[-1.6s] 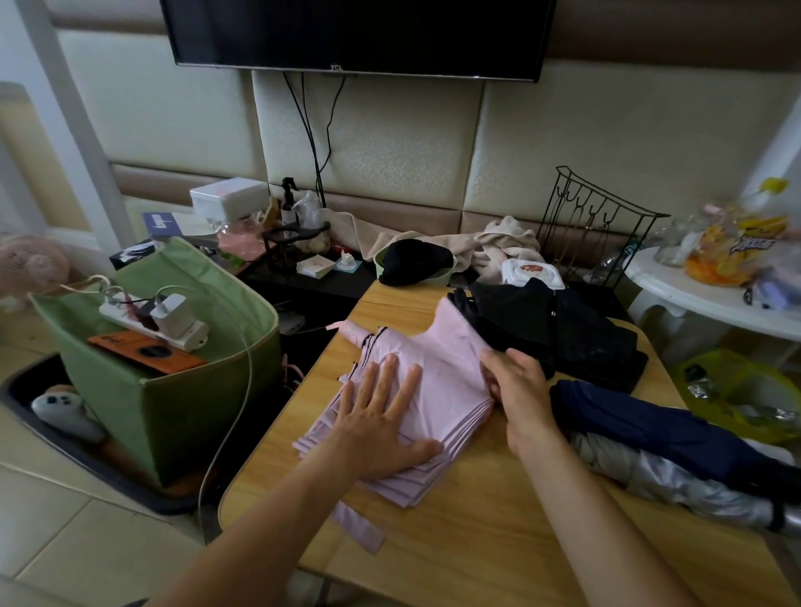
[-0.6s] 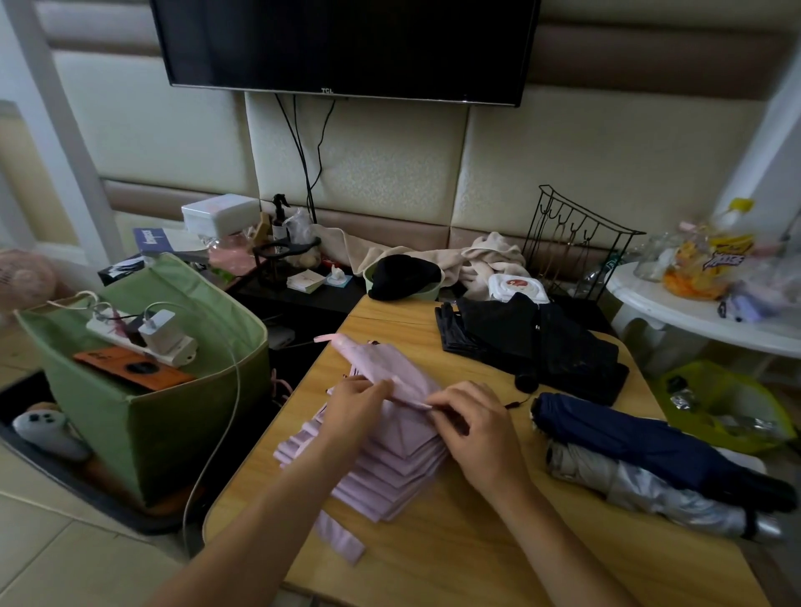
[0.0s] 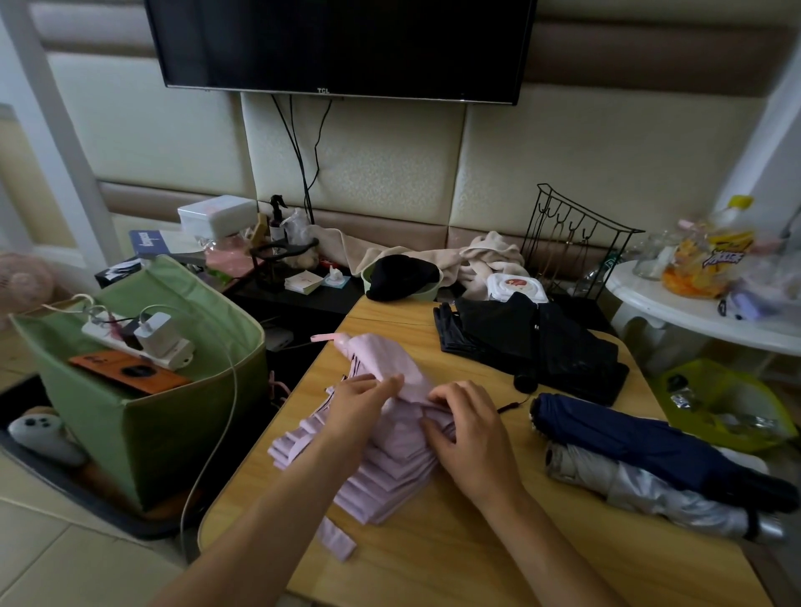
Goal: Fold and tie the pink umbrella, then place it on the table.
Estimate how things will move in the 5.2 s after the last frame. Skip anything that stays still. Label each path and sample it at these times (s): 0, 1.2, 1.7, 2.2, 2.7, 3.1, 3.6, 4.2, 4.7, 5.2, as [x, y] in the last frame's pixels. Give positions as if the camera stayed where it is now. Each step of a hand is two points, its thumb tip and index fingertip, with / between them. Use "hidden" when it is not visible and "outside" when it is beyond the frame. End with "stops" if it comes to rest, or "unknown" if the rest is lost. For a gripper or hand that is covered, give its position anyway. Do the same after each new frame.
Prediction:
pink folding umbrella: [390, 407] [383, 409] [383, 409] [384, 410] [382, 413] [400, 445] [409, 463] [410, 465] [416, 471] [409, 463]
left hand: [405, 378]/[406, 396] [345, 380]/[359, 380] [361, 375]/[364, 387] [355, 379]/[360, 388] [342, 382]/[329, 365] [394, 429]/[414, 391] [381, 464]/[394, 415] [385, 474]/[393, 431] [408, 489]/[404, 449] [402, 468]/[400, 439]
right hand: [424, 419]/[430, 403] [407, 422]/[410, 432] [408, 444]/[402, 444] [415, 392]/[426, 387] [393, 425]/[421, 405] [415, 454]/[424, 421] [413, 470]/[429, 443] [416, 483]/[423, 446] [425, 495]/[433, 450] [441, 503]/[432, 428]

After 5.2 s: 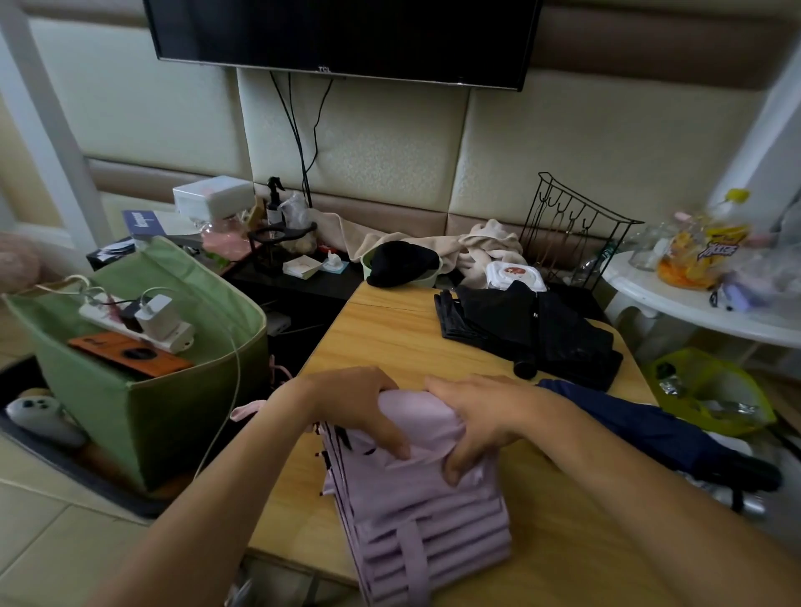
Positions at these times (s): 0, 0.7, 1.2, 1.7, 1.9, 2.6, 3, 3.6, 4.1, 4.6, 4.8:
pink folding umbrella: [416, 444] [421, 430] [420, 428] [414, 422] [414, 421] [419, 416] [419, 418] [414, 405] [416, 406] [404, 401] [409, 399]
left hand: [410, 449]/[406, 421] [389, 435]/[392, 391] [398, 449]/[402, 404] [381, 432]/[385, 392] [382, 430]/[385, 395] [384, 428]/[376, 410] [427, 424]/[391, 416] [389, 421]/[378, 397] [402, 436]/[390, 382] [378, 429]/[360, 414] [386, 426]/[373, 388]
right hand: [447, 483]/[437, 412] [446, 452]/[441, 409] [444, 434]/[443, 398] [442, 437]/[441, 404] [445, 431]/[442, 400] [452, 407]/[450, 376] [456, 399]/[444, 389] [450, 412]/[432, 359] [458, 415]/[450, 392] [439, 395]/[439, 373] [453, 408]/[456, 384]

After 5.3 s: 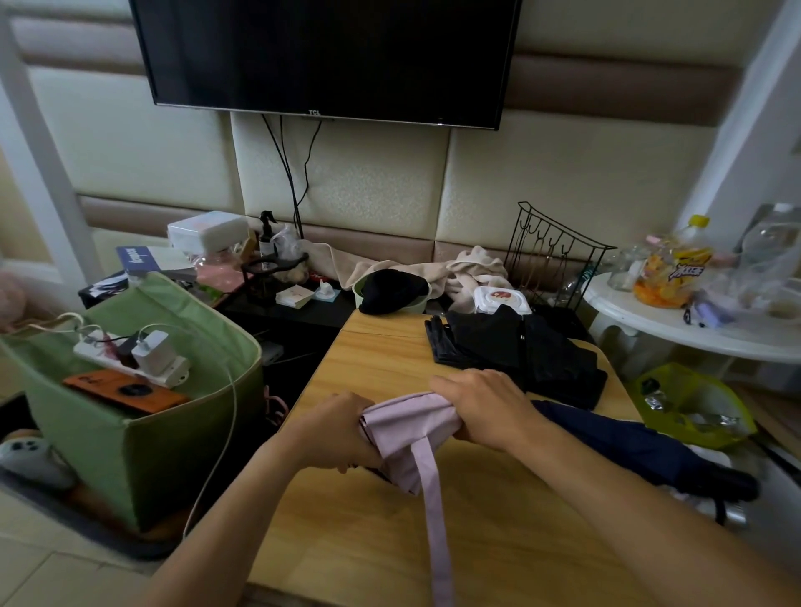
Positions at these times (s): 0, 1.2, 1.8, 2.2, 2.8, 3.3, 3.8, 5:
pink folding umbrella: [407, 429] [414, 450] [411, 431] [386, 411] [396, 418] [404, 420] [404, 431] [400, 420]
left hand: [379, 456]/[372, 443] [380, 483]/[404, 403] [379, 452]/[377, 450] [387, 413]/[359, 452] [401, 464]/[387, 429] [408, 459]/[392, 355] [394, 449]/[395, 410] [397, 435]/[393, 402]
right hand: [457, 411]/[446, 399] [453, 472]/[449, 451] [433, 422]/[436, 417] [435, 414]/[445, 425] [410, 446]/[405, 408] [431, 453]/[431, 419] [422, 451]/[423, 422] [420, 417]/[405, 397]

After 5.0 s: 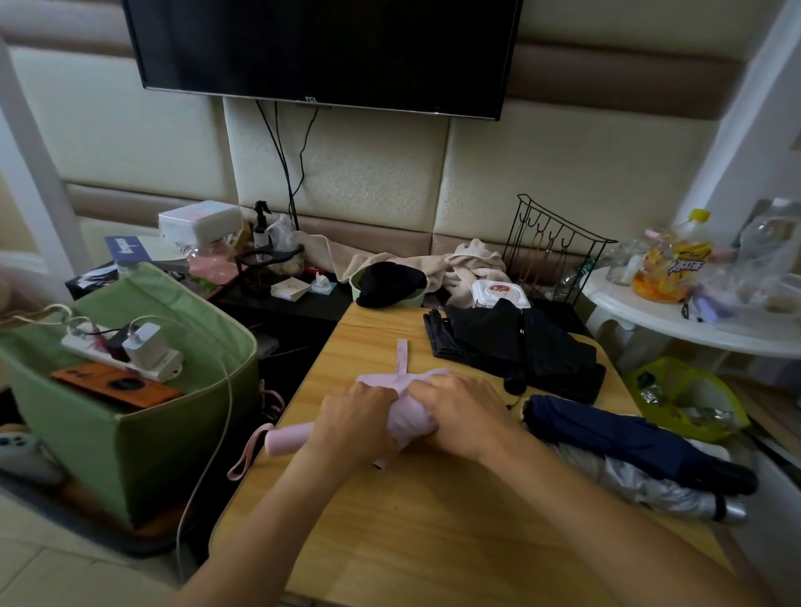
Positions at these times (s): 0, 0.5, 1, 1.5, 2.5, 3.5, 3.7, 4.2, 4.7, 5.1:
pink folding umbrella: [400, 415] [405, 420] [430, 517] [411, 466] [410, 449] [409, 432] [410, 421] [414, 428] [410, 429] [413, 418]
left hand: [397, 430]/[394, 397] [430, 435]/[393, 403] [410, 535]/[417, 530] [401, 471]/[399, 430] [402, 466]/[395, 442] [399, 432]/[389, 409] [413, 435]/[391, 406] [404, 448]/[397, 414] [413, 450]/[398, 414] [402, 432]/[390, 409]
right hand: [421, 412]/[405, 392] [411, 441]/[428, 408] [450, 523]/[445, 531] [425, 465]/[422, 435] [427, 428]/[423, 411] [432, 472]/[443, 439] [435, 438]/[453, 418] [432, 470]/[444, 433] [450, 416]/[442, 404] [445, 427]/[456, 410]

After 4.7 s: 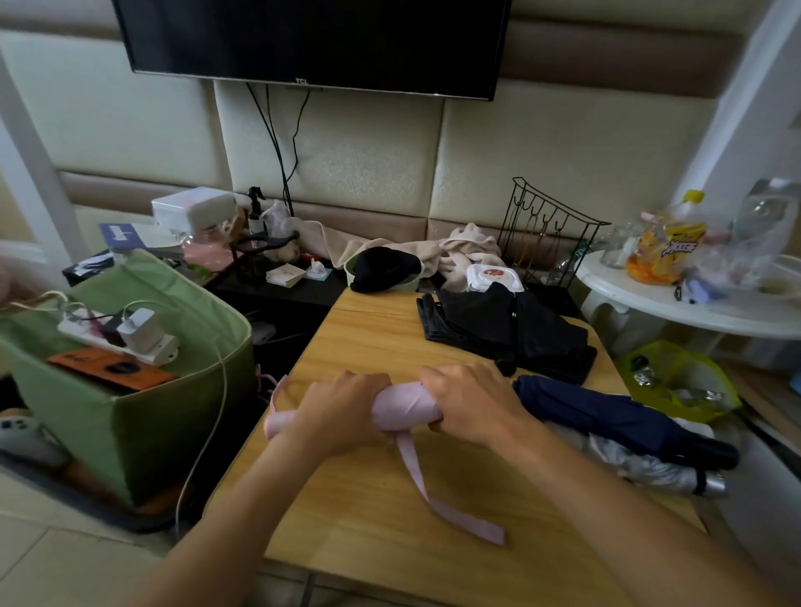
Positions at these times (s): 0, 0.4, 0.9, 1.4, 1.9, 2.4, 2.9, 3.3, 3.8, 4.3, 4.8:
pink folding umbrella: [398, 408] [401, 398] [397, 415] [397, 419] [399, 407] [394, 402] [382, 388] [368, 383] [389, 404] [385, 405] [385, 410]
left hand: [401, 428]/[387, 394] [390, 411]/[379, 389] [379, 435]/[374, 417] [376, 443]/[361, 424] [374, 437]/[363, 427] [386, 439]/[372, 442] [383, 419]/[366, 432] [356, 405]/[339, 392] [370, 406]/[379, 383] [395, 418]/[379, 378] [385, 421]/[376, 378]
right hand: [437, 395]/[429, 384] [432, 406]/[443, 389] [432, 421]/[441, 406] [432, 435]/[439, 418] [428, 431]/[426, 395] [459, 342]/[434, 345] [400, 404]/[394, 421] [403, 392]/[409, 415] [401, 361]/[396, 376] [405, 370]/[392, 387] [401, 385]/[404, 352]

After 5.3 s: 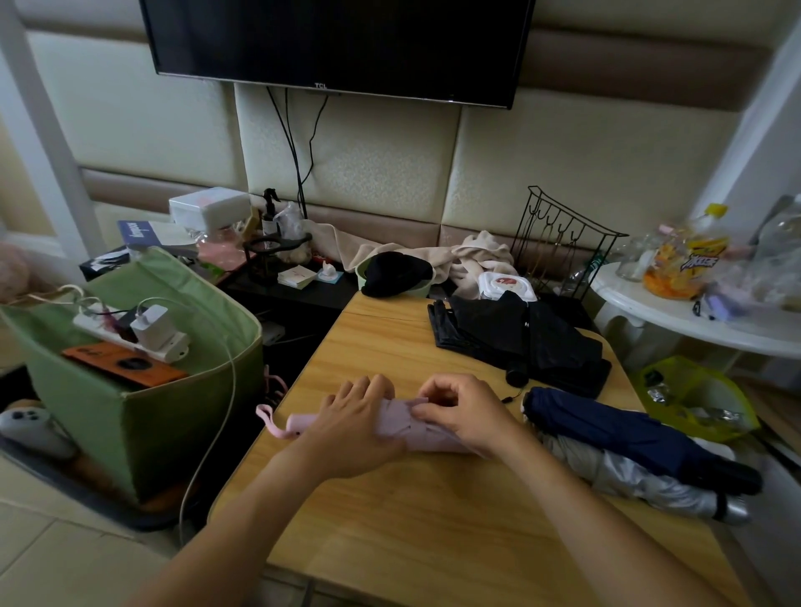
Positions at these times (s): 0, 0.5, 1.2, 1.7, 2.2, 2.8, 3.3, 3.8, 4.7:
left hand: [409, 440]/[396, 392] [401, 438]/[400, 406] [398, 409]/[393, 427] [404, 431]/[395, 414] [406, 436]/[392, 429] [396, 434]/[382, 437] [396, 431]/[386, 419] [403, 421]/[399, 402] [395, 420]/[408, 402]
right hand: [410, 412]/[415, 408] [414, 430]/[420, 425] [411, 451]/[422, 443] [411, 447]/[420, 442] [410, 432]/[420, 427] [406, 425]/[415, 422] [405, 421]/[411, 399] [407, 419]/[409, 397] [424, 414]/[417, 412]

